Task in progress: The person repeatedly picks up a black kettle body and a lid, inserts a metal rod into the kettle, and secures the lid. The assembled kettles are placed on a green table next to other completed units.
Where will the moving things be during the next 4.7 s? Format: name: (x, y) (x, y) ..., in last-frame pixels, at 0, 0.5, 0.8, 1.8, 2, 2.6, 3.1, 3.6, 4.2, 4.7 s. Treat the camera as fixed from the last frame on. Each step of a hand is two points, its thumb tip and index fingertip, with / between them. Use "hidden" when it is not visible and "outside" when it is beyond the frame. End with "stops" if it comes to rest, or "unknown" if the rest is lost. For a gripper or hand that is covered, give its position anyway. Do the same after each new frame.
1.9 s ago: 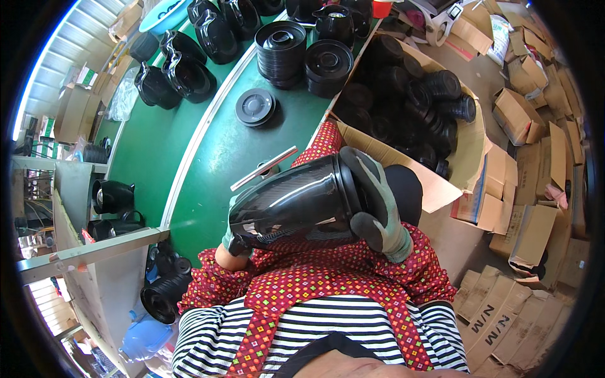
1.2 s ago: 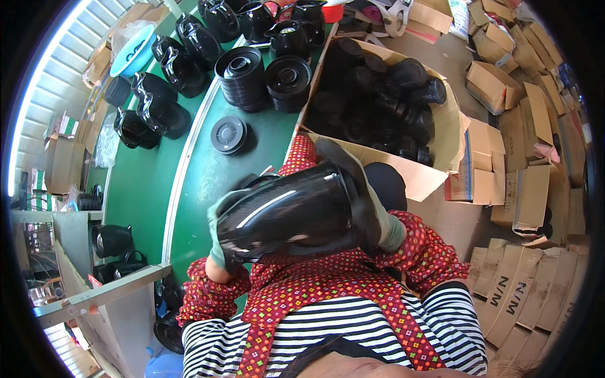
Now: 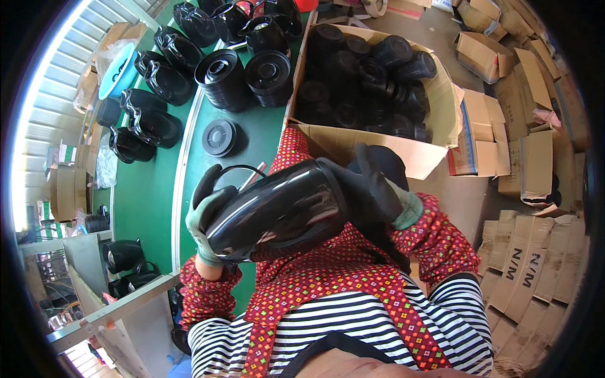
black kettle body: (277, 212) (289, 216) (282, 198) (282, 194) (278, 194) (295, 191) (282, 182) (349, 188) (330, 206) (330, 206)
round black lid: (342, 189) (353, 193) (348, 179) (350, 175) hidden hidden hidden (355, 148) (318, 166) (317, 168)
metal T-handle socket rod: (253, 176) (253, 176) (253, 176) (253, 176) (253, 176) (253, 176) (253, 176) (246, 184) (282, 138) (321, 151)
left hand: (248, 210)/(235, 191) (251, 209)/(237, 186) (261, 209)/(246, 183) (241, 182)/(247, 167) (260, 184)/(252, 161) (292, 231)/(297, 184) (296, 217)/(284, 182) (254, 212)/(230, 179) (261, 180)/(265, 143) (371, 190)/(387, 153)
right hand: (349, 173)/(323, 162) (341, 151)/(305, 161) (343, 182)/(318, 140) (341, 155)/(326, 140) (331, 169)/(324, 142) (333, 215)/(302, 188) (333, 192)/(328, 141) (356, 155)/(353, 140) (322, 141)/(300, 116) (318, 158)/(306, 145)

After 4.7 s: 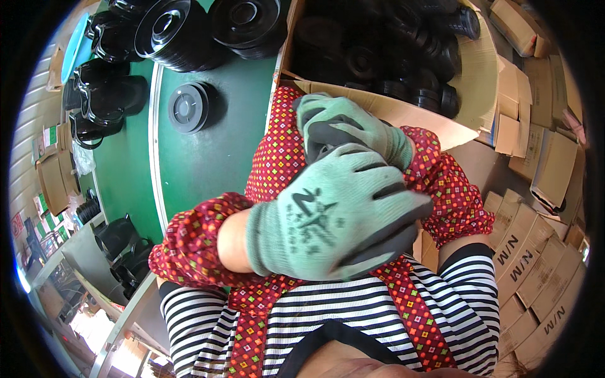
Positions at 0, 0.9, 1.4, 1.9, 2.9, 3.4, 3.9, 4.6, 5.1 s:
black kettle body: (333, 237) (333, 237) (333, 237) (333, 237) (333, 237) (333, 237) (333, 225) (324, 232) (330, 236)
round black lid: (318, 202) (317, 195) (324, 204) (329, 211) (333, 188) (333, 188) (339, 179) (321, 191) (327, 194)
metal T-handle socket rod: (326, 153) (336, 187) (341, 166) (332, 171) (202, 159) (202, 173) stops
left hand: (389, 247)/(426, 195) (407, 250)/(437, 203) (361, 266)/(369, 185) (303, 185)/(318, 140) (199, 183)/(193, 174) (228, 170)/(238, 119) (225, 126)/(251, 88) (216, 212)/(200, 133) (272, 231)/(302, 170)
right hand: (320, 146)/(304, 128) (329, 179)/(309, 186) (343, 193)/(325, 154) (337, 207)/(353, 152) (407, 141)/(380, 121) (405, 164)/(402, 124) (418, 186)/(413, 133) (386, 176)/(356, 130) (351, 205)/(342, 177)

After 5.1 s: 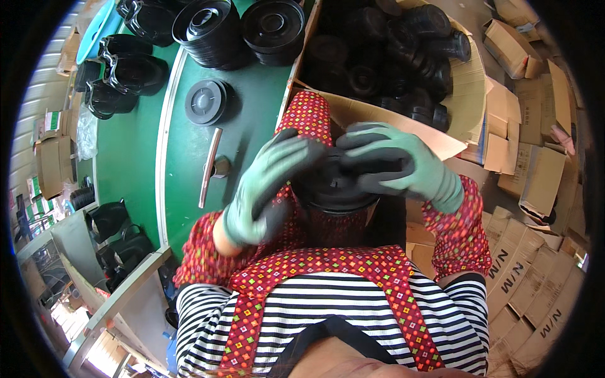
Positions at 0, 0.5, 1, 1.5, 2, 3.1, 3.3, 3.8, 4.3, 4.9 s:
black kettle body: (337, 217) (336, 214) (336, 212) (323, 213) (334, 208) (377, 231) (364, 223) (346, 173) (343, 170) (354, 169)
round black lid: (336, 180) (334, 178) (334, 177) (321, 180) (333, 171) (440, 260) (431, 245) (425, 170) hidden hidden
left hand: (285, 209)/(315, 156) (290, 204)/(316, 157) (291, 195)/(317, 159) (280, 176)/(312, 157) (258, 204)/(214, 152) (311, 170)/(354, 164) (289, 168)/(335, 161) (287, 179)/(282, 149) (331, 251)/(242, 162) (340, 241)/(272, 169)
right hand: (356, 191)/(348, 166) (360, 196)/(350, 169) (353, 192)/(340, 164) (346, 200)/(348, 176) (343, 195)/(297, 134) (404, 301)/(432, 259) (394, 291)/(403, 262) (435, 165)/(416, 121) (419, 131)/(387, 108) (416, 129)/(393, 111)

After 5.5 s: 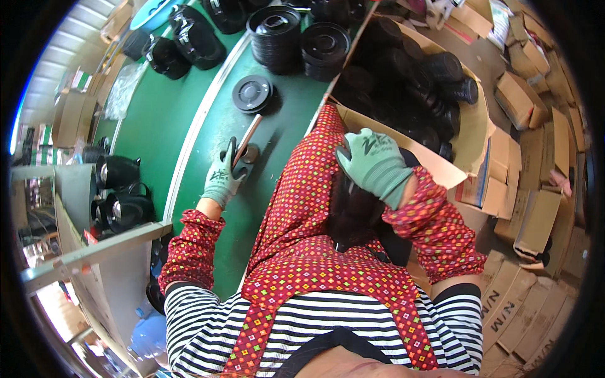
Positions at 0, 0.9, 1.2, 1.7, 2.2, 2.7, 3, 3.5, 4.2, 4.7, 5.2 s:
black kettle body: (357, 208) (347, 179) (343, 168) (343, 168) (343, 168) (365, 197) (364, 183) (253, 110) (183, 67) stops
round black lid: (357, 163) (356, 152) (355, 147) (385, 167) (377, 158) (370, 163) (381, 148) hidden hidden hidden hidden
metal T-handle socket rod: (245, 145) (328, 131) (375, 126) (381, 136) (385, 130) (243, 143) (246, 145) (212, 149) stops
black kettle body: (117, 172) (117, 172) (117, 172) (117, 172) (117, 172) (117, 172) (117, 172) (117, 172) (117, 172) (123, 150) (242, 131)
left hand: (243, 173)/(232, 139) (397, 141)/(412, 132) (417, 193)/(430, 170) (359, 181)/(352, 177) (341, 107)/(337, 141) (275, 165)/(274, 156) (282, 172)/(279, 142) (215, 158)/(221, 146) (162, 100)/(133, 115) (129, 145)/(115, 151) (229, 183)/(229, 155)
right hand: (339, 152)/(353, 147) (364, 131)/(361, 112) (362, 138)/(354, 130) (376, 149)/(375, 139) (383, 130)/(380, 123) (373, 196)/(375, 157) (391, 170)/(395, 143) (325, 94)/(305, 103) (304, 147)/(300, 139) (292, 146)/(287, 134) (252, 115)/(248, 105)

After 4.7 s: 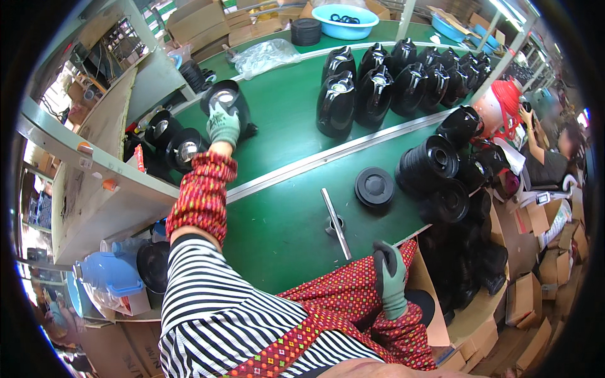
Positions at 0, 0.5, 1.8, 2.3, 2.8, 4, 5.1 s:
black kettle body: (228, 109) (393, 250) (310, 236) (360, 263) (398, 301) (417, 326) (402, 301)
round black lid: (374, 186) (374, 186) (373, 188) (410, 281) (426, 314) (428, 338) (411, 316)
left hand: (235, 110)/(219, 100) (335, 264)/(362, 251) (296, 228)/(312, 218) (338, 250)/(354, 241) (369, 272)/(381, 234) (395, 281)/(409, 240) (392, 272)/(419, 257)
right hand: (376, 255)/(379, 242) (406, 244)/(393, 218) (359, 198)/(371, 169) (393, 305)/(416, 251) (439, 304)/(434, 276) (433, 342)/(453, 299) (423, 299)/(417, 282)

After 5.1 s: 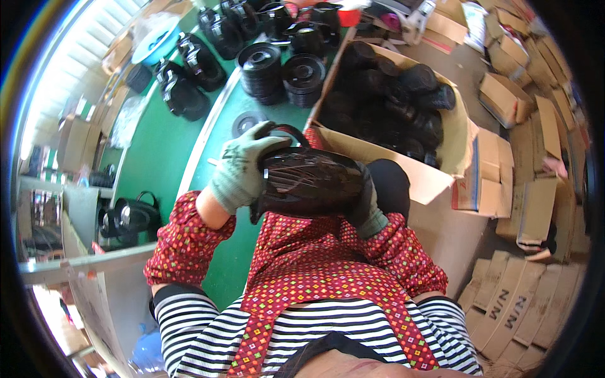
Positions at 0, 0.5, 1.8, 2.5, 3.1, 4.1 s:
metal T-handle socket rod: (216, 163) (216, 163) (236, 181) (350, 167) (344, 171) (354, 180)
black kettle body: (310, 183) (295, 190) (339, 219) (354, 158) stops
round black lid: (364, 189) hidden (350, 187) (358, 170) (333, 171) (359, 179)
left hand: (279, 170)/(287, 138) (276, 186)/(278, 127) (222, 188)/(225, 158) (332, 165)/(350, 139) (404, 200)/(409, 175) (294, 167)/(309, 188)
right hand: (359, 166)/(336, 157) (316, 219)/(314, 157) (344, 192)/(346, 180) (337, 150)/(330, 135) (340, 161)/(327, 158) (350, 173)/(355, 166)

